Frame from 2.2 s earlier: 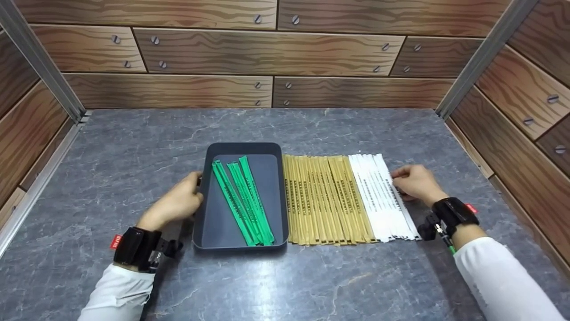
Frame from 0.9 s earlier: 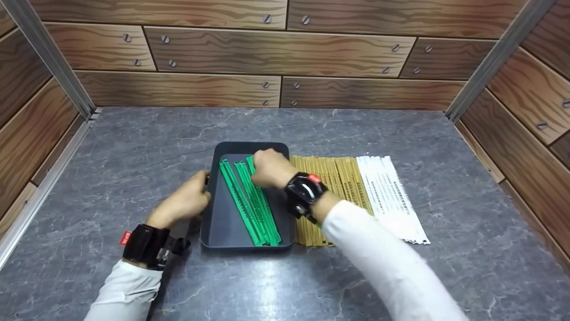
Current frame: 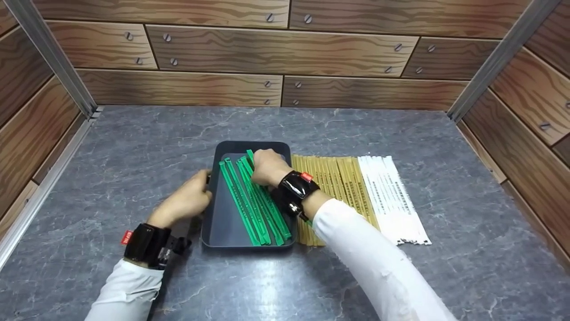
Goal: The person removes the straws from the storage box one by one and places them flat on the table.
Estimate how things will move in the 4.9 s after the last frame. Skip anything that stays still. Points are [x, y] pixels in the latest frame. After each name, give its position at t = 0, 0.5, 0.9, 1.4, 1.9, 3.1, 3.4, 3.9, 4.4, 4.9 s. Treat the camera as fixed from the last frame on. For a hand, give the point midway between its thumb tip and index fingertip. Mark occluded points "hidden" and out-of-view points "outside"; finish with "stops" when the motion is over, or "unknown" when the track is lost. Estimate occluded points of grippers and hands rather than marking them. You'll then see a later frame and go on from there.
green wrapped straw: [268, 194] [265, 172] [313, 150] [395, 169] [416, 194] [419, 199] stops
right hand: [269, 179] [268, 157] [320, 137] [392, 156] [411, 180] [401, 169] [343, 160] [272, 175] [271, 186] [271, 188]

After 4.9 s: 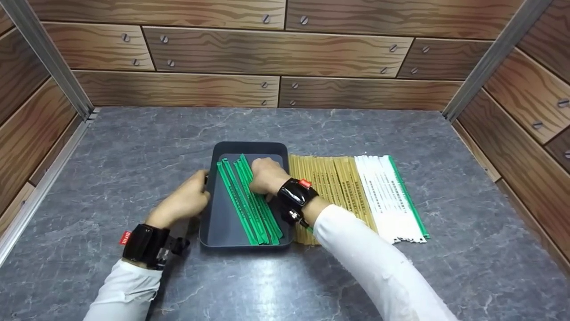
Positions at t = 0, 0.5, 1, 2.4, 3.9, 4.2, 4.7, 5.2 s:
green wrapped straw: [262, 197] [263, 166] [340, 157] [411, 195] stops
right hand: [268, 188] [272, 158] [343, 150] [411, 186] [291, 157] [260, 177] [262, 192] [267, 184]

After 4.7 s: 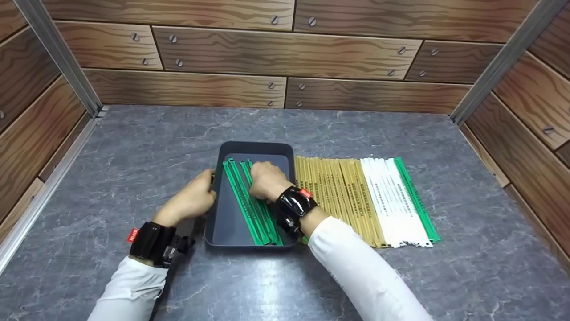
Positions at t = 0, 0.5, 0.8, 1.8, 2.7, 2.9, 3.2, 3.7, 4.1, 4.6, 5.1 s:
green wrapped straw: [265, 203] [266, 196] [270, 172] [432, 188] [422, 199] stops
green wrapped straw: [257, 202] [257, 202] [257, 202] [257, 202] [257, 202] [257, 202] [257, 202] [257, 202] [257, 202] [266, 201] [266, 195]
right hand: [268, 193] [272, 185] [278, 164] [429, 175] [421, 186] [420, 186] [420, 180] [342, 159] [270, 169] [267, 190] [271, 188]

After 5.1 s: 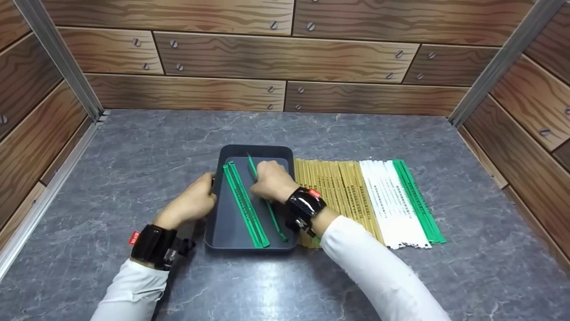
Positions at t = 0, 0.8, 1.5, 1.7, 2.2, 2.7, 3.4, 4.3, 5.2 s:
green wrapped straw: [266, 197] [383, 151] [438, 191] [435, 195] [429, 198] [423, 196] stops
green wrapped straw: [248, 203] [248, 203] [248, 203] [248, 203] [248, 203] [248, 203] [248, 203] [257, 194] [423, 166]
right hand: [271, 190] [385, 145] [436, 184] [431, 189] [426, 190] [420, 178] [266, 180] [263, 193] [422, 156]

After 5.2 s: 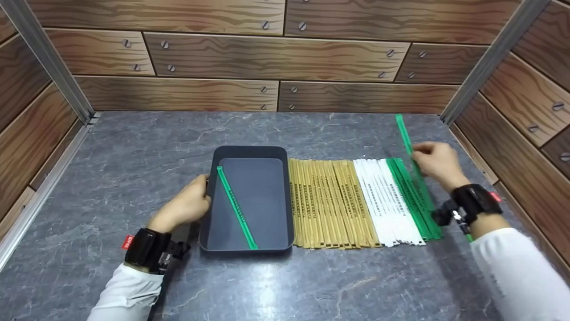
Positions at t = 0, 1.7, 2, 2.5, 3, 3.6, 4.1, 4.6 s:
green wrapped straw: [415, 164] [419, 194] stops
green wrapped straw: [237, 208] [237, 208] [237, 208] [237, 208] [242, 207] [246, 192] [341, 155] [430, 180]
right hand: [414, 154] [417, 172] [347, 163] [255, 192] [252, 204] [254, 188] [345, 154] [427, 174]

